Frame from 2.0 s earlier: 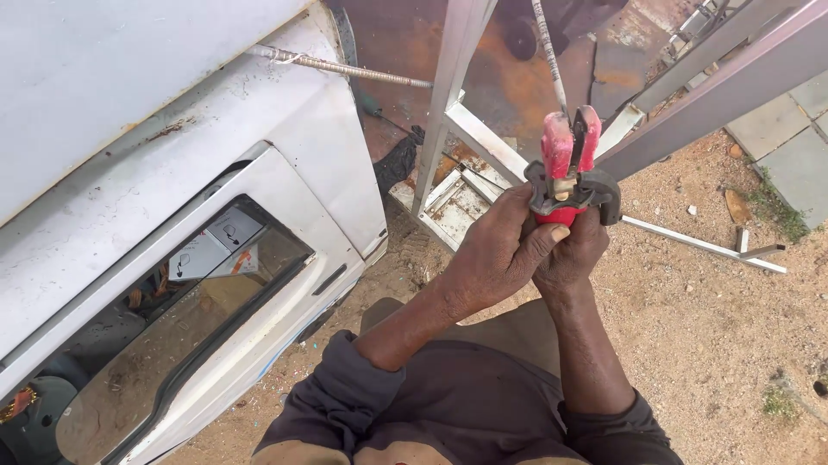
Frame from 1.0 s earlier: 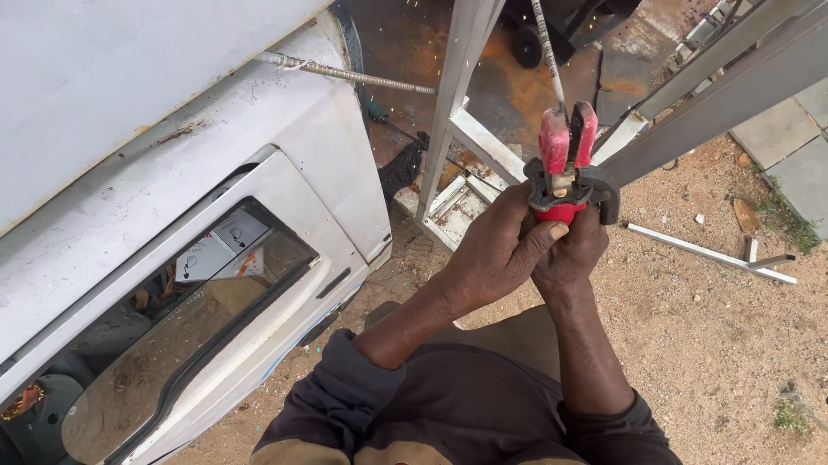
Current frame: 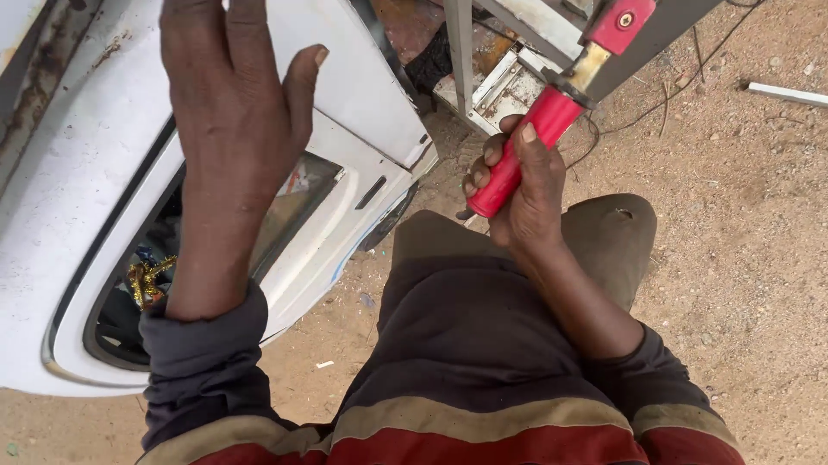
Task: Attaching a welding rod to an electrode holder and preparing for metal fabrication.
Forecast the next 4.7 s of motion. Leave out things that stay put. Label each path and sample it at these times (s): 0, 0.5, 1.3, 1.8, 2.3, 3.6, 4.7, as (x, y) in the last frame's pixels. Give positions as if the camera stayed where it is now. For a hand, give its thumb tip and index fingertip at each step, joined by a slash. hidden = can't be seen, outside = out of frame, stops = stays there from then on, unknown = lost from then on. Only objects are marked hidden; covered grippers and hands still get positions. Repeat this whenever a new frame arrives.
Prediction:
red electrode holder with welding rod: (564, 96) (519, 59) (527, 26) (527, 25) (519, 62) (518, 29) (511, 33)
right hand: (531, 134)/(508, 125) (504, 79)/(468, 90) (497, 60)/(463, 76) (500, 59)/(467, 75) (489, 95)/(459, 107) (486, 67)/(456, 81) (480, 70)/(450, 86)

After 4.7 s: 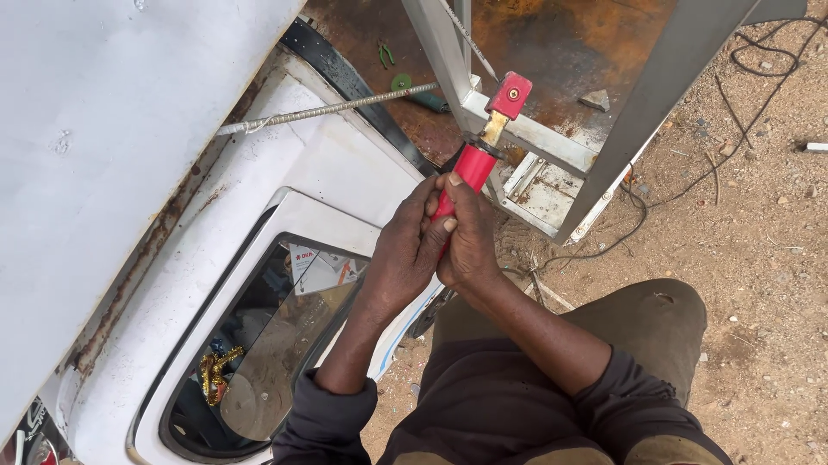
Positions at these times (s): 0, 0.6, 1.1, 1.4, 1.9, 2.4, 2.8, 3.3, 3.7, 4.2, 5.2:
red electrode holder with welding rod: (481, 150) (478, 148) (494, 185) (480, 176) (479, 159) (480, 154) (482, 156) (484, 175) (480, 165) (479, 161) (483, 177)
left hand: (452, 220)/(430, 178) (451, 221)/(430, 179) (460, 245)/(442, 200) (455, 239)/(434, 196) (453, 225)/(431, 182) (453, 224)/(428, 181) (454, 227)/(429, 185) (455, 241)/(435, 197) (451, 234)/(429, 191) (450, 232)/(427, 189) (452, 241)/(433, 198)
right hand: (460, 178)/(440, 191) (456, 178)/(438, 189) (467, 204)/(447, 207) (463, 199)/(442, 205) (464, 183)/(441, 190) (461, 182)/(439, 191) (462, 184)/(441, 192) (467, 201)/(445, 208) (462, 192)/(440, 198) (460, 189)/(439, 195) (466, 201)/(444, 207)

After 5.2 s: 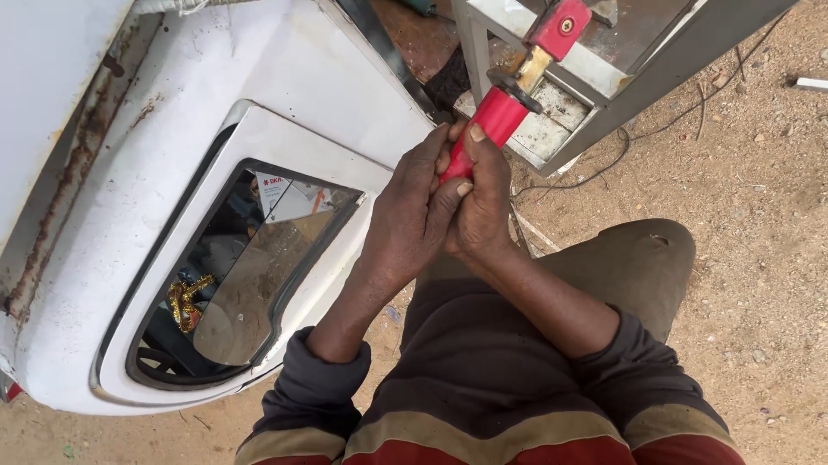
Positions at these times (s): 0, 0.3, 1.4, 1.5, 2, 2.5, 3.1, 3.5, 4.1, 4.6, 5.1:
red electrode holder with welding rod: (510, 98) (500, 80) (507, 71) (506, 70) (504, 82) (509, 62) (508, 63) (507, 62) (516, 88) (509, 75) (507, 64)
left hand: (466, 180)/(442, 123) (461, 169)/(432, 111) (461, 164)/(434, 106) (461, 167)/(436, 107) (464, 169)/(437, 111) (462, 154)/(436, 97) (463, 155)/(436, 96) (459, 154)/(433, 95) (466, 173)/(444, 112) (463, 166)/(438, 106) (459, 156)/(434, 96)
right hand: (485, 129)/(454, 136) (476, 115)/(447, 123) (478, 108)/(449, 116) (478, 111)/(449, 119) (481, 115)/(450, 124) (479, 99)/(448, 108) (477, 100)/(448, 108) (475, 99)/(445, 107) (484, 119)/(455, 123) (480, 110)/(450, 120) (477, 102)/(447, 112)

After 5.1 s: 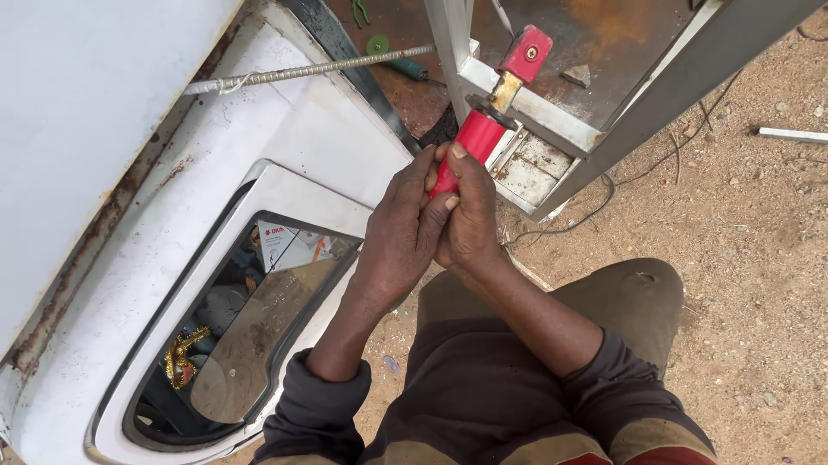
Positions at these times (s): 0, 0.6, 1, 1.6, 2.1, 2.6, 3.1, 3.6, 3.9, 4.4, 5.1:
red electrode holder with welding rod: (489, 119) (489, 115) (497, 143) (487, 116) (492, 113) (489, 119) (495, 128) (489, 99) stops
left hand: (452, 195)/(428, 146) (452, 196)/(428, 147) (459, 215)/(438, 166) (454, 193)/(428, 143) (455, 193)/(429, 143) (455, 197)/(432, 145) (464, 201)/(439, 152) (457, 170)/(433, 123) stops
right hand: (465, 150)/(439, 159) (463, 149)/(437, 157) (475, 171)/(450, 177) (466, 146)/(440, 153) (465, 145)/(442, 153) (468, 150)/(442, 158) (474, 158)/(452, 163) (470, 126)/(444, 135) (467, 127)/(444, 138) (466, 128)/(441, 140) (468, 135)/(444, 143)

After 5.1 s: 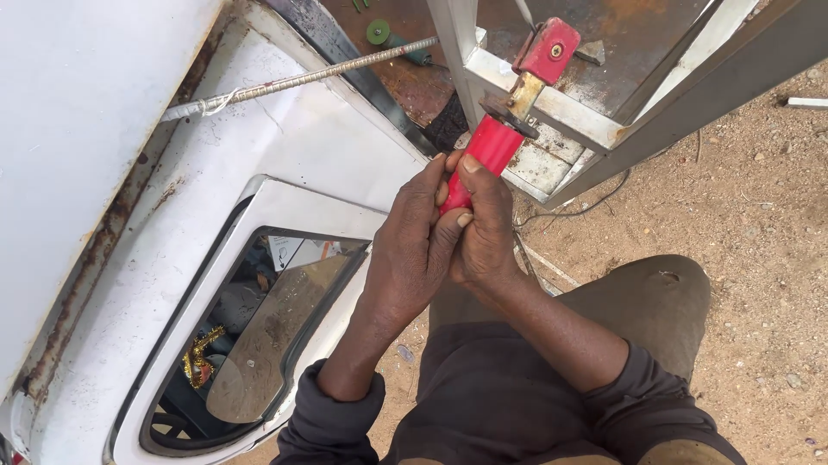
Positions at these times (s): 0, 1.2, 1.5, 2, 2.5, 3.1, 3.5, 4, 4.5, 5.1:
red electrode holder with welding rod: (506, 124) (503, 127) (502, 124) (498, 118) (496, 117) (499, 123) (517, 175) (512, 137) (507, 128) (508, 125)
left hand: (467, 214)/(437, 158) (465, 215)/(439, 160) (463, 212)/(438, 158) (458, 208)/(433, 153) (456, 209)/(429, 154) (462, 221)/(434, 163) (480, 251)/(457, 200) (472, 222)/(445, 168) (468, 216)/(443, 163) (468, 216)/(439, 163)
right hand: (477, 164)/(451, 171) (477, 167)/(451, 174) (475, 164)/(450, 172) (469, 159)/(444, 166) (466, 160)/(442, 168) (474, 172)/(449, 175) (491, 208)/(470, 209) (484, 174)/(459, 179) (479, 169)/(455, 174) (477, 168)/(454, 174)

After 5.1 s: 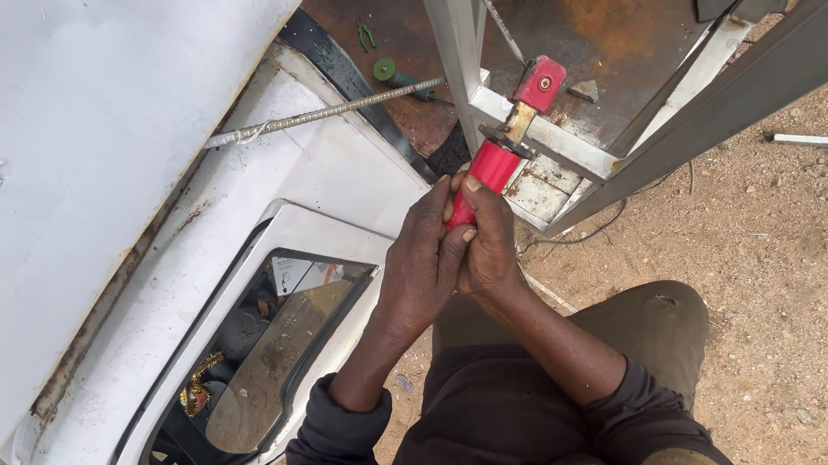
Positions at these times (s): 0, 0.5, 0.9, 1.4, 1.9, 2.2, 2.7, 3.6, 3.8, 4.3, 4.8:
red electrode holder with welding rod: (505, 145) (508, 184) (501, 156) (497, 145) (493, 137) (497, 142) (500, 169) (498, 151) (496, 145) (567, 253) (497, 201)
left hand: (469, 227)/(442, 179) (473, 258)/(451, 207) (467, 232)/(441, 182) (463, 224)/(438, 176) (458, 217)/(431, 168) (459, 224)/(437, 173) (466, 240)/(444, 191) (463, 230)/(436, 181) (461, 227)/(435, 178) (494, 311)/(484, 252) (503, 271)/(498, 232)
right hand: (477, 183)/(456, 189) (485, 218)/(462, 218) (476, 190)/(451, 196) (472, 181)/(449, 186) (466, 175)/(444, 182) (471, 184)/(448, 188) (476, 200)/(453, 204) (472, 188)/(453, 193) (471, 185)/(451, 191) (522, 290)/(517, 253) (477, 241)/(525, 197)

